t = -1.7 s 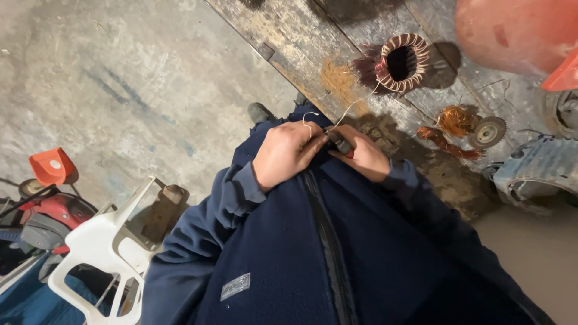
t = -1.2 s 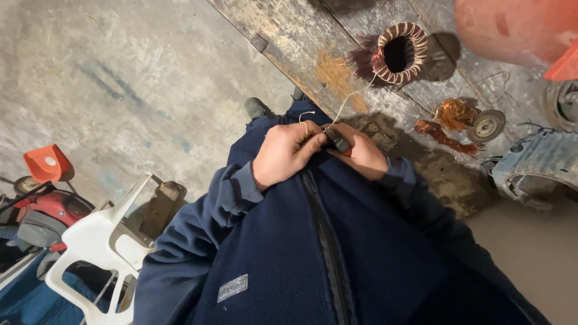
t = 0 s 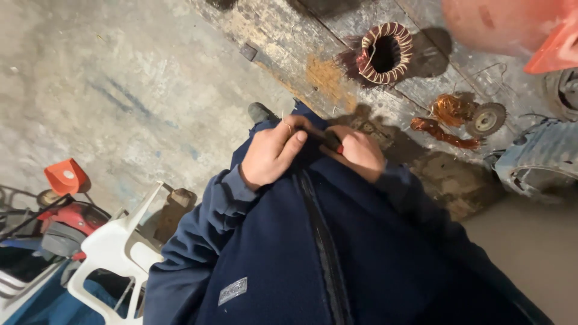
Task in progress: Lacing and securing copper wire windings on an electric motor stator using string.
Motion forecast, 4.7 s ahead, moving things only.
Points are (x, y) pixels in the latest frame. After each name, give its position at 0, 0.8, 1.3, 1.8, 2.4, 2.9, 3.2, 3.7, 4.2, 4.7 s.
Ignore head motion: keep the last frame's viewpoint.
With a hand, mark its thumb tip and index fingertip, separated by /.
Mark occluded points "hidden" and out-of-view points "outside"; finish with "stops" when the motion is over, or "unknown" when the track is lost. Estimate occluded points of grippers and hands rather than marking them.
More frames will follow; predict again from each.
copper stator winding coil: (382, 55) (382, 55) (382, 55) (382, 55) (372, 84) (169, 207) (106, 240) (129, 227) (145, 210) (170, 232)
red-handled cutting pliers: (330, 141) (367, 124) (367, 120) (372, 128) (372, 128) hidden hidden hidden hidden hidden
white lacing string: (370, 56) (370, 56) (370, 56) (370, 56) (359, 89) (162, 218) (104, 258) (73, 273) (85, 250) (135, 277)
left hand: (304, 133)/(308, 129) (314, 113)/(328, 95) (312, 13)/outside (325, 30)/(331, 14) (315, 113)/(312, 50) (193, 257)/(162, 173) (151, 264)/(133, 208) (138, 230)/(114, 210) (150, 212)/(131, 205) (186, 231)/(156, 233)
right hand: (321, 148)/(327, 132) (356, 131)/(369, 102) (355, 128)/(366, 100) (366, 84)/(398, 39) (351, 121)/(401, 40) (208, 225)/(147, 181) (116, 274)/(69, 239) (67, 266)/(84, 251) (51, 245)/(72, 228) (98, 276)/(106, 259)

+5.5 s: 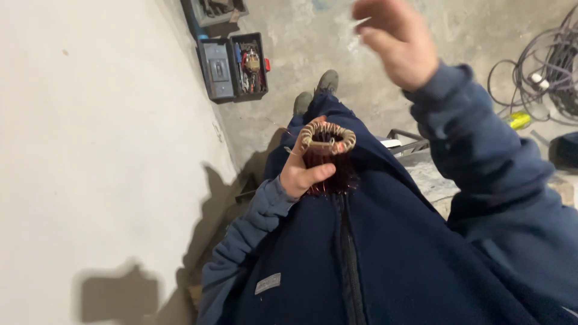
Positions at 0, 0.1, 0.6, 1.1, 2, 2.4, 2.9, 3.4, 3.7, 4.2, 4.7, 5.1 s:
white lacing string: (331, 142) (321, 133) (343, 145) (344, 138) (328, 123) (326, 123) (335, 140) (333, 141) (347, 143) (345, 141) (342, 138) (358, 142)
left hand: (330, 170)/(325, 120) (326, 164)/(322, 122) (335, 165)/(332, 120) (333, 162)/(334, 123) stops
right hand: (360, 39)/(352, 19) (382, 58)/(379, 51) (348, 171)/(326, 123) (348, 165)/(335, 139) (345, 143)/(348, 130) (342, 138)/(346, 135) (347, 130)/(354, 130) (341, 142)/(355, 134) (344, 136)/(351, 129) (356, 157)/(368, 148) (345, 144)/(352, 145) (374, 154)/(380, 160)

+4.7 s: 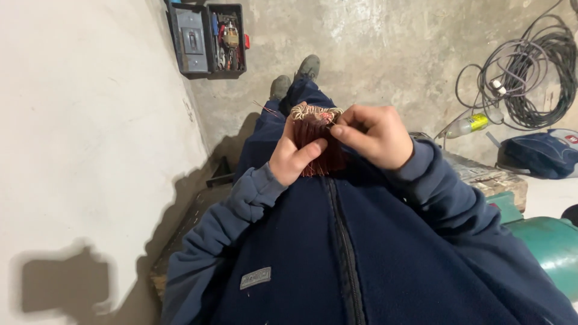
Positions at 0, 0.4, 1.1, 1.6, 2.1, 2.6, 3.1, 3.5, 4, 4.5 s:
copper stator winding coil: (318, 135) (319, 136) (324, 137) (319, 141) (311, 147) (315, 144) (313, 147) (316, 157) (329, 177) (324, 155)
white lacing string: (331, 123) (350, 128) (325, 144) (322, 152) (315, 157) (315, 157) (323, 146) (325, 190) (337, 203) (336, 172)
left hand: (321, 142)/(317, 108) (320, 144)/(316, 107) (328, 166)/(319, 132) (324, 157)/(317, 132) (297, 153)/(308, 135) (312, 144)/(315, 139) (306, 164)/(303, 149) (314, 185)/(316, 167) (322, 211)/(322, 145) (325, 184)/(323, 129)
right hand: (336, 129)/(342, 130) (368, 140)/(371, 148) (367, 188)/(361, 193) (360, 186)/(364, 189) (338, 200)/(355, 194) (330, 191)/(337, 195) (379, 142)/(369, 139) (330, 182)/(322, 158) (347, 197)/(340, 190) (334, 191)/(324, 161)

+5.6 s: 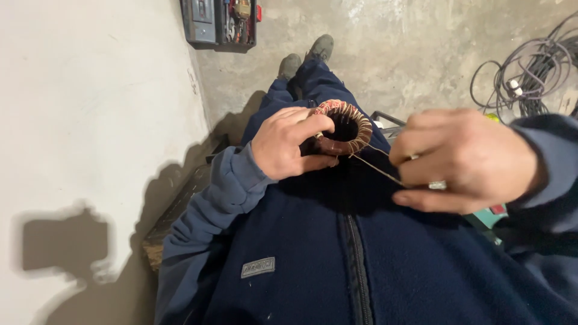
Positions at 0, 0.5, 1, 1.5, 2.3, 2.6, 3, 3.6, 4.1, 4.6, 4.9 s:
copper stator winding coil: (342, 131) (335, 127) (336, 131) (330, 128) (328, 136) (312, 135) (305, 131) (308, 131) (308, 141) (312, 144) (310, 139)
white lacing string: (376, 168) (361, 140) (355, 146) (355, 145) (316, 107) (306, 100) (300, 96) (292, 91) (282, 99) (282, 93) (303, 107)
left hand: (332, 162)/(329, 130) (327, 156)/(325, 138) (337, 153)/(321, 142) (332, 148)/(325, 133) (333, 154)/(320, 140) (307, 148)/(295, 135) (304, 149)/(297, 132) (307, 153)/(311, 121) (303, 156)/(299, 139) (316, 143)/(312, 106) (307, 145)/(310, 92)
right hand: (399, 189)/(415, 179) (426, 218)/(417, 199) (376, 155)/(407, 144) (370, 170)/(382, 156) (310, 98)/(328, 78) (361, 84)/(362, 76) (322, 139)/(324, 128) (320, 134)/(328, 130) (319, 136)/(311, 115) (313, 128)/(317, 118) (319, 131)/(315, 119)

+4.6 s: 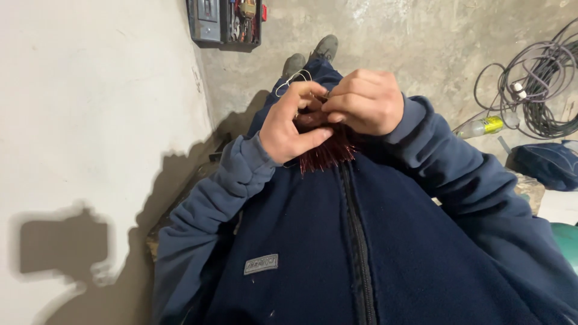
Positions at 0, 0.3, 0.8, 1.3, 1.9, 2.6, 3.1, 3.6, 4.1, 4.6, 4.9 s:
copper stator winding coil: (322, 134) (320, 129) (320, 129) (320, 146) (327, 133) (339, 119) (328, 130) (327, 129) (331, 121) (308, 111) (309, 116)
white lacing string: (294, 80) (314, 96) (325, 102) (310, 87) (335, 110) (364, 120) (399, 161) (377, 162) (360, 146) (348, 133) (346, 133)
left hand: (326, 133)/(322, 95) (316, 135)/(321, 81) (317, 141)/(345, 88) (325, 146)/(346, 103) (328, 143)/(350, 90) (345, 133)/(350, 93) (332, 129)/(328, 106) (307, 129)/(312, 115) (324, 151)/(333, 133) (287, 117)/(285, 94) (284, 127)/(287, 106)
right hand: (324, 117)/(328, 106) (329, 120)/(326, 107) (343, 120)/(331, 119) (349, 122)/(345, 115) (343, 124)/(339, 118) (413, 170)/(402, 169) (525, 270)/(477, 243) (395, 173)/(416, 197) (376, 126)/(377, 148) (364, 150)/(376, 148) (353, 141)/(362, 146)

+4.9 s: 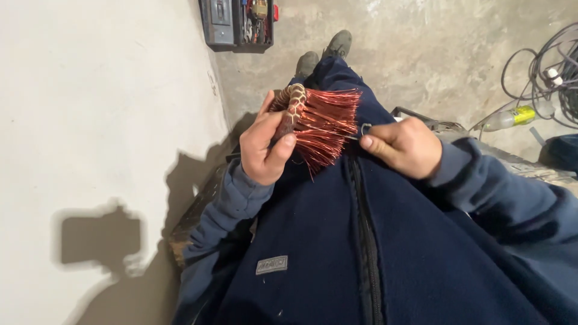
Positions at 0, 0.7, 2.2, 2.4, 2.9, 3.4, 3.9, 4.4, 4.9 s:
copper stator winding coil: (316, 122) (314, 127) (314, 125) (311, 125) (300, 120) (308, 138) (308, 130) (316, 139) (324, 138)
white lacing string: (356, 135) (342, 131) (326, 136) (323, 130) (328, 140) (350, 127) (334, 137) (335, 143) (331, 141)
left hand: (291, 135)/(295, 113) (290, 129)/(296, 118) (304, 116)/(307, 114) (301, 113)/(306, 113) (296, 121)/(302, 117) (326, 172)/(312, 160) (325, 159)/(312, 154) (316, 144)/(316, 107) (312, 136)/(323, 102)
right hand: (364, 144)/(373, 149) (350, 135)/(352, 133) (335, 147)/(331, 110) (320, 136)/(322, 120) (318, 133)/(310, 124) (374, 134)/(376, 100) (320, 94)/(286, 129) (322, 98)/(319, 131) (319, 96)/(313, 128)

